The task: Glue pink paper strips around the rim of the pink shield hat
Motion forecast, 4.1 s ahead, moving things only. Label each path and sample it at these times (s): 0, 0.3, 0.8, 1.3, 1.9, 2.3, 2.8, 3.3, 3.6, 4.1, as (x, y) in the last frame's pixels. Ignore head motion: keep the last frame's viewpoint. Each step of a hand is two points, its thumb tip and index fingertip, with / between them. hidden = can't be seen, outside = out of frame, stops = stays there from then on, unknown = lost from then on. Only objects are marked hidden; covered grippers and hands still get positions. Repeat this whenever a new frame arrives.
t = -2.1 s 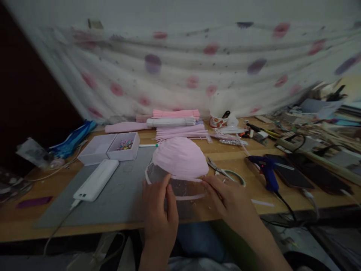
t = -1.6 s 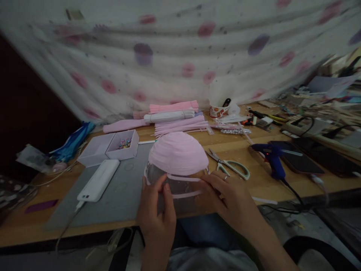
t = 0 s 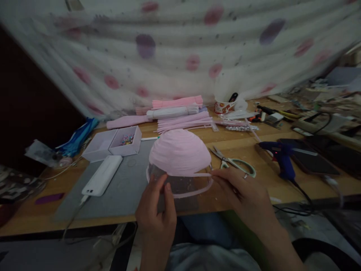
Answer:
pink dome-shaped hat frame: (179, 158) (174, 158) (169, 154) (171, 153) (176, 153) (178, 152) (181, 153) (178, 155) (181, 153) (194, 150)
thin pink strip: (200, 175) (195, 171) (188, 160) (194, 163) (196, 164) (200, 161) (227, 142) (239, 162) stops
blue hot glue gun: (280, 154) (280, 154) (280, 154) (280, 154) (280, 154) (280, 154) (280, 154) (280, 153) (281, 149) (279, 182)
left hand: (166, 186)/(166, 176) (157, 183)/(154, 174) (148, 175)/(146, 168) (152, 176)/(150, 167) (161, 176)/(160, 166) (163, 175)/(162, 165) (167, 177)/(155, 165) (169, 180)/(166, 175) (175, 176)/(175, 177) (201, 182)/(200, 174)
right hand: (217, 177)/(210, 176) (216, 170)/(206, 168) (204, 155)/(199, 159) (200, 162)/(201, 158) (202, 163)/(201, 165) (205, 160)/(207, 163) (231, 143)/(228, 146) (284, 156)/(296, 162) (268, 149)/(279, 159) (259, 189)/(249, 186)

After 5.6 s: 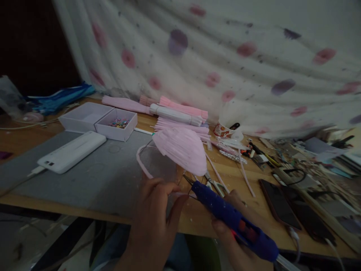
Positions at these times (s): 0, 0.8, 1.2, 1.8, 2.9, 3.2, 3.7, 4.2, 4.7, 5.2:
thin pink strip: (217, 172) (217, 172) (217, 172) (219, 166) (195, 191) (199, 186) (205, 180) (204, 180) (201, 178) (201, 178)
blue hot glue gun: (231, 217) (270, 177) (246, 176) (248, 179) stops
left hand: (181, 194)/(178, 191) (174, 193)/(171, 190) (177, 197)/(174, 196) (171, 198)/(172, 200) (175, 199)/(177, 203) (174, 199)/(176, 203) (174, 199)/(177, 203) (171, 194)/(165, 179) (171, 193)/(170, 174) (173, 192)/(171, 173)
right hand: (212, 215)/(217, 219) (253, 173)/(255, 180) (251, 183)/(258, 187) (209, 156)/(214, 152) (205, 193)/(199, 194) (206, 189)/(202, 190) (210, 185)/(205, 186) (200, 181)/(196, 181) (198, 178)/(195, 178) (198, 179)/(195, 178)

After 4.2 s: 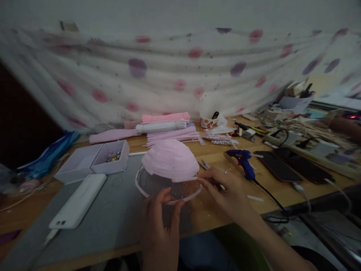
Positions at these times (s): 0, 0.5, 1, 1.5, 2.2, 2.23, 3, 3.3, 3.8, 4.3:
pink dome-shaped hat frame: (170, 166) (171, 165) (172, 165) (165, 164) (158, 162) (157, 162) (160, 168) (162, 169) (165, 168) (191, 163)
thin pink strip: (197, 178) (196, 177) (195, 178) (189, 172) (184, 174) (184, 175) (186, 182) (184, 184) (189, 179) (213, 190)
left hand: (179, 201)/(170, 191) (179, 200)/(172, 184) (179, 199)/(172, 183) (155, 196)/(142, 203) (144, 194)/(134, 198) (144, 194)/(135, 198) (147, 191)/(141, 187) (149, 192)/(145, 187) (162, 202)/(152, 200) (193, 207)/(200, 217)
right hand: (199, 178)/(197, 180) (198, 177)/(195, 177) (198, 177)/(195, 178) (195, 171)/(192, 173) (199, 174)/(197, 178) (200, 174)/(197, 179) (193, 182)/(192, 182) (186, 184)/(185, 187) (193, 179)/(192, 184) (213, 188)/(203, 181)

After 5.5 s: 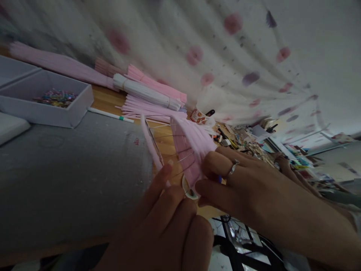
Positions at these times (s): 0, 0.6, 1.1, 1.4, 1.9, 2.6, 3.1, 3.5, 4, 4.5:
pink dome-shaped hat frame: (187, 152) (185, 149) (178, 152) (160, 153) (144, 153) (138, 147) (141, 154) stops
thin pink strip: (197, 188) (197, 183) (196, 181) (197, 185) (177, 185) (173, 181) (180, 192) stops
left hand: (185, 216)/(196, 235) (183, 212)/(195, 229) (168, 210)/(178, 224) (148, 208)/(148, 221) (115, 204)/(103, 225) (126, 193)/(115, 199) (191, 237)/(199, 220) (183, 214)/(196, 221) (169, 213)/(183, 225) (176, 221)/(190, 214)
right hand: (201, 191)/(207, 196) (209, 183)/(201, 185) (209, 187)/(210, 184) (242, 177)/(228, 190) (234, 174)/(228, 156) (201, 190)/(192, 199) (226, 209)/(164, 197) (229, 222)/(156, 208) (206, 220)/(142, 204) unknown

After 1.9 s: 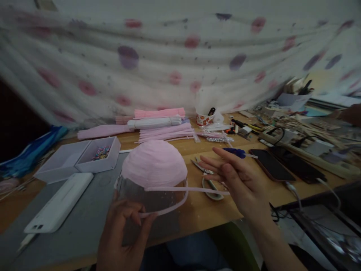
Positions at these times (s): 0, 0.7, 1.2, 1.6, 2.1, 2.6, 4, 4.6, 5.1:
thin pink strip: (192, 189) (187, 186) (196, 195) stops
left hand: (144, 211)/(138, 225) (153, 204)/(147, 210) (189, 220)/(190, 206) (187, 207)/(197, 210) (172, 206)/(183, 213) (181, 213)/(189, 205) (191, 223)/(200, 218) (128, 206)/(140, 240) (131, 208)/(123, 221)
right hand: (222, 164)/(214, 150) (193, 185)/(193, 194) (211, 194)/(166, 196) (210, 202)/(162, 205) (199, 206)/(157, 206) unknown

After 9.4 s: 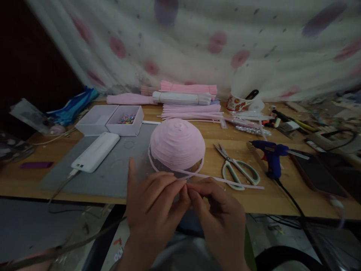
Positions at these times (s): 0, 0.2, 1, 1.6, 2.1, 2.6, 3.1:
pink dome-shaped hat frame: (177, 146) (177, 146) (177, 146) (177, 147) (174, 139) (169, 136) (174, 141)
thin pink strip: (216, 179) (216, 179) (216, 179) (212, 177) (210, 164) (198, 161) (186, 167)
left hand: (183, 183)/(186, 185) (176, 182)/(179, 182) (119, 167)/(126, 182) (170, 182)/(169, 176) (163, 175)/(167, 173) (146, 170)/(150, 168) (132, 164)/(139, 162)
right hand: (189, 189)/(184, 190) (184, 189)/(178, 187) (197, 198)/(192, 193) (237, 179)/(235, 183) (265, 175)/(254, 196) (241, 171)/(241, 172) (204, 179)/(199, 177)

